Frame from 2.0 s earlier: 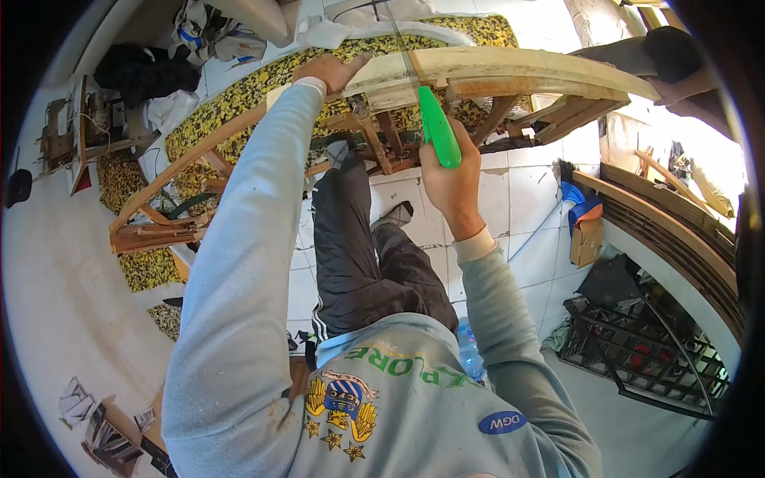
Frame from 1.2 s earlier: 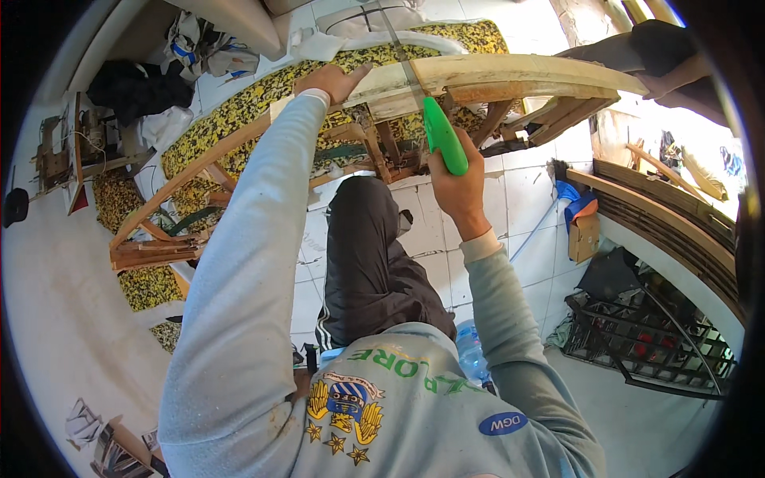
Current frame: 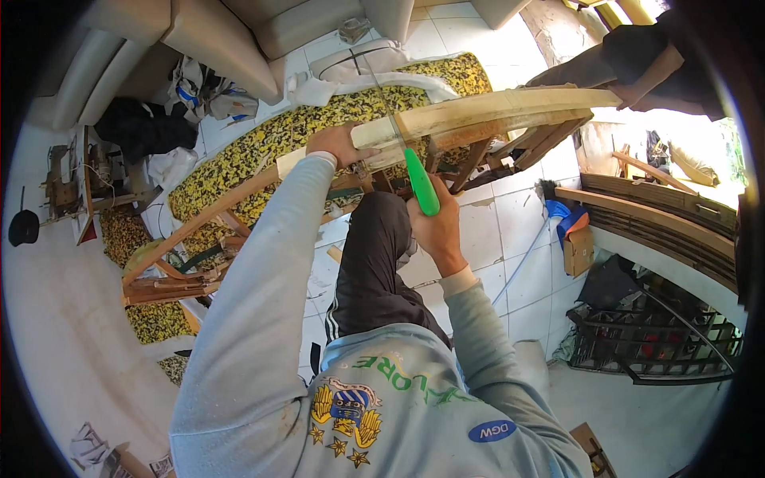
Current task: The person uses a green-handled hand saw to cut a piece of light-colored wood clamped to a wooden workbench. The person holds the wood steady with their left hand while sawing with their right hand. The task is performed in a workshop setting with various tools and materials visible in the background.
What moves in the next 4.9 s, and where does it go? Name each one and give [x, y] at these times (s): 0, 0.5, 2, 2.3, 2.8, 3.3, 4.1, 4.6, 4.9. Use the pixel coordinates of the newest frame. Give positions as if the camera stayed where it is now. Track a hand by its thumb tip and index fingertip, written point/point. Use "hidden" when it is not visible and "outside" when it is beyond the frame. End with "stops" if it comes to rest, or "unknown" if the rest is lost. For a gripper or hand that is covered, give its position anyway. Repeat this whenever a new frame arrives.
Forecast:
green-handled hand saw: [410, 157] [406, 155] [405, 135] [419, 183] [419, 186] [421, 187] [421, 186] [422, 183] [407, 131]
right hand: [416, 196]/[418, 173] [410, 199]/[414, 169] [414, 181]/[420, 161] [420, 226]/[425, 201] [424, 230]/[427, 203] [430, 236]/[429, 208] [426, 232]/[428, 206] [423, 227]/[424, 204] [411, 164]/[415, 137]

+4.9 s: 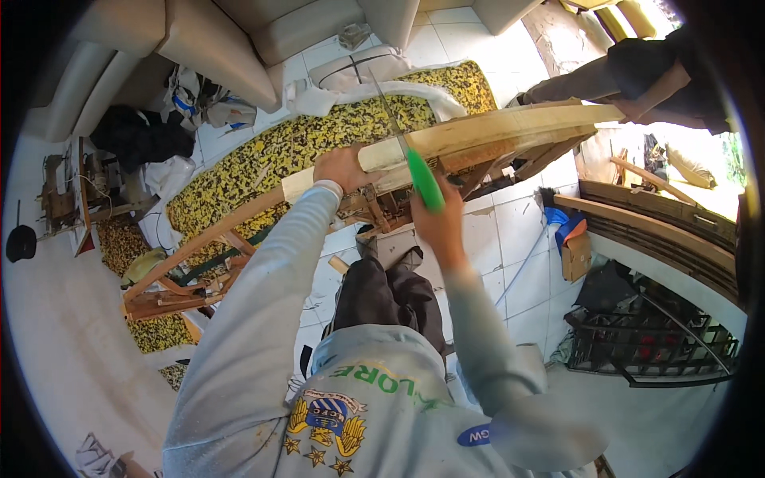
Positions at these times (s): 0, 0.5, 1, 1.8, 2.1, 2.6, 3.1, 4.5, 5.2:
green-handled hand saw: [414, 158] [410, 153] [413, 159] [444, 268] [411, 151] [411, 165] [419, 173] [412, 167] [418, 191]
right hand: [418, 191]/[421, 164] [415, 188]/[417, 167] [416, 195]/[420, 174] [455, 309]/[453, 281] [419, 201]/[417, 178] [418, 212]/[421, 188] [423, 216]/[425, 191] [416, 203]/[417, 182] [424, 239]/[428, 212]

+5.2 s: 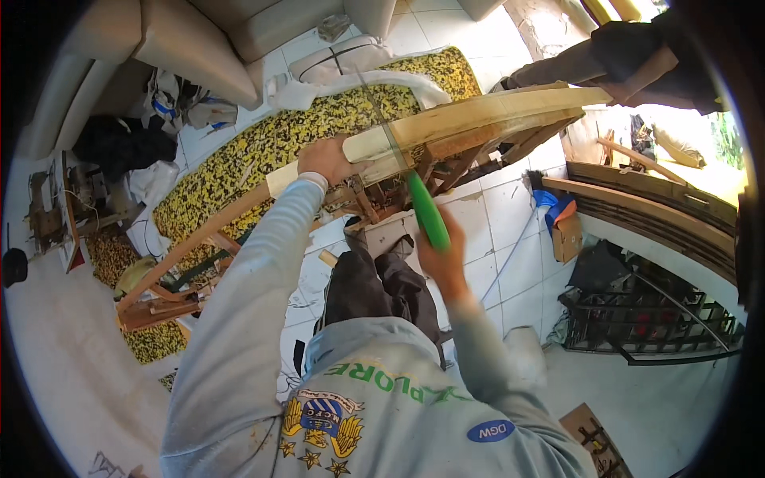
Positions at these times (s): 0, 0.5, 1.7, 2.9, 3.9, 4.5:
green-handled hand saw: [414, 180] [411, 176] [429, 242] [396, 122] [458, 261] [446, 259]
right hand: [420, 229]/[423, 201] [420, 221]/[420, 199] [429, 275]/[434, 247] [405, 171]/[409, 148] [463, 317]/[468, 283] [456, 322]/[458, 283]

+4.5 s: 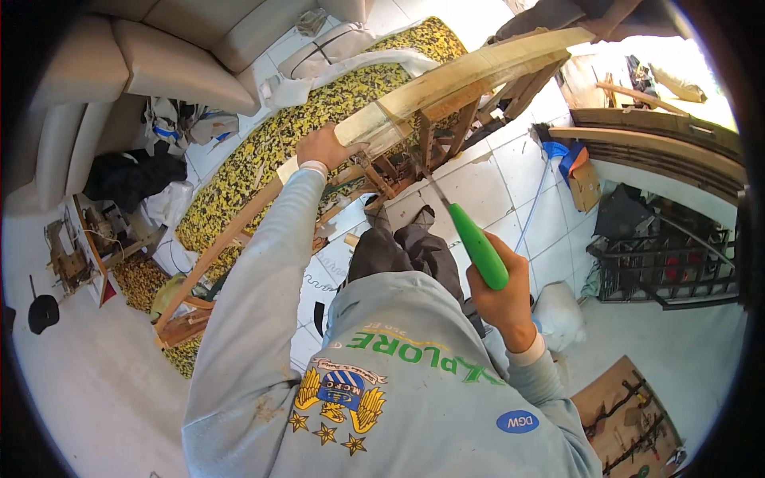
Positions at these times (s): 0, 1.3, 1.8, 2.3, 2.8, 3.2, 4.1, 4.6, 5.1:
green-handled hand saw: [453, 209] outside [543, 116] [477, 143] [416, 179] [413, 181] [420, 219] [417, 220] [422, 215]
curved light-colored wood plank: [457, 75] [428, 84] [439, 90] [441, 89] [445, 82] [454, 76] [444, 80] stops
left hand: [368, 147]/[335, 134] [353, 153]/[331, 135] [357, 161]/[332, 135] [356, 157]/[338, 135] [349, 171]/[318, 122] [352, 122]/[334, 123] [351, 123]/[330, 129] stops
right hand: [475, 269]/[469, 230] outside [584, 199]/[579, 202] [518, 213]/[514, 201] [435, 215]/[432, 190] [435, 219]/[430, 192] [434, 252]/[430, 224] [432, 253]/[426, 225] [440, 252]/[435, 223]

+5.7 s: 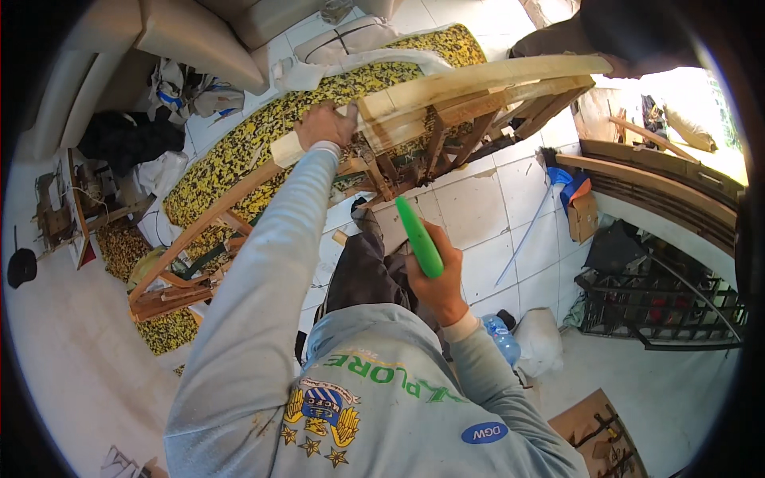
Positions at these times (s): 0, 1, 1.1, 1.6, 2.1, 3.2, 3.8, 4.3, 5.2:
green-handled hand saw: [400, 203] [374, 127] [385, 172] [391, 172] [384, 128] [413, 228] [389, 163] [397, 184] [411, 227]
curved light-colored wood plank: [466, 80] [467, 81] [461, 80] [462, 80] [455, 83] stops
left hand: [355, 108]/[333, 112] [356, 107]/[335, 111] [354, 108]/[332, 111] [341, 110]/[332, 113] [345, 146]/[340, 111] [344, 149]/[329, 127] stops
right hand: [415, 257]/[417, 221] [387, 178]/[387, 150] [395, 218]/[398, 189] [405, 221]/[402, 194] [391, 166]/[393, 147] [426, 261]/[420, 235] [402, 206]/[398, 182] [406, 220]/[403, 197] [422, 256]/[416, 229]

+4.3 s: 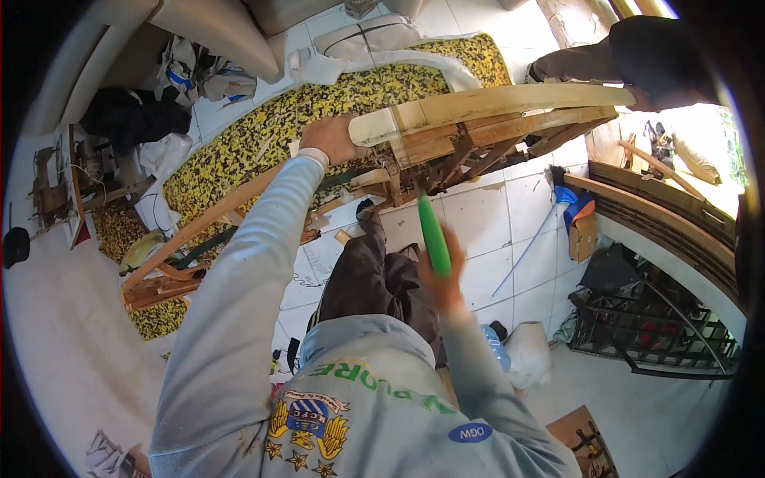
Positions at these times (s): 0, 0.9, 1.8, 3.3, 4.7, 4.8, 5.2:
green-handled hand saw: [423, 201] [436, 249] [424, 197] [428, 198] [415, 150] [434, 222] [413, 92]
right hand: [428, 239]/[429, 216] [443, 279]/[442, 253] [430, 248]/[434, 215] [430, 237]/[434, 209] [420, 198]/[422, 177] [440, 266]/[442, 241] [407, 151]/[411, 132]

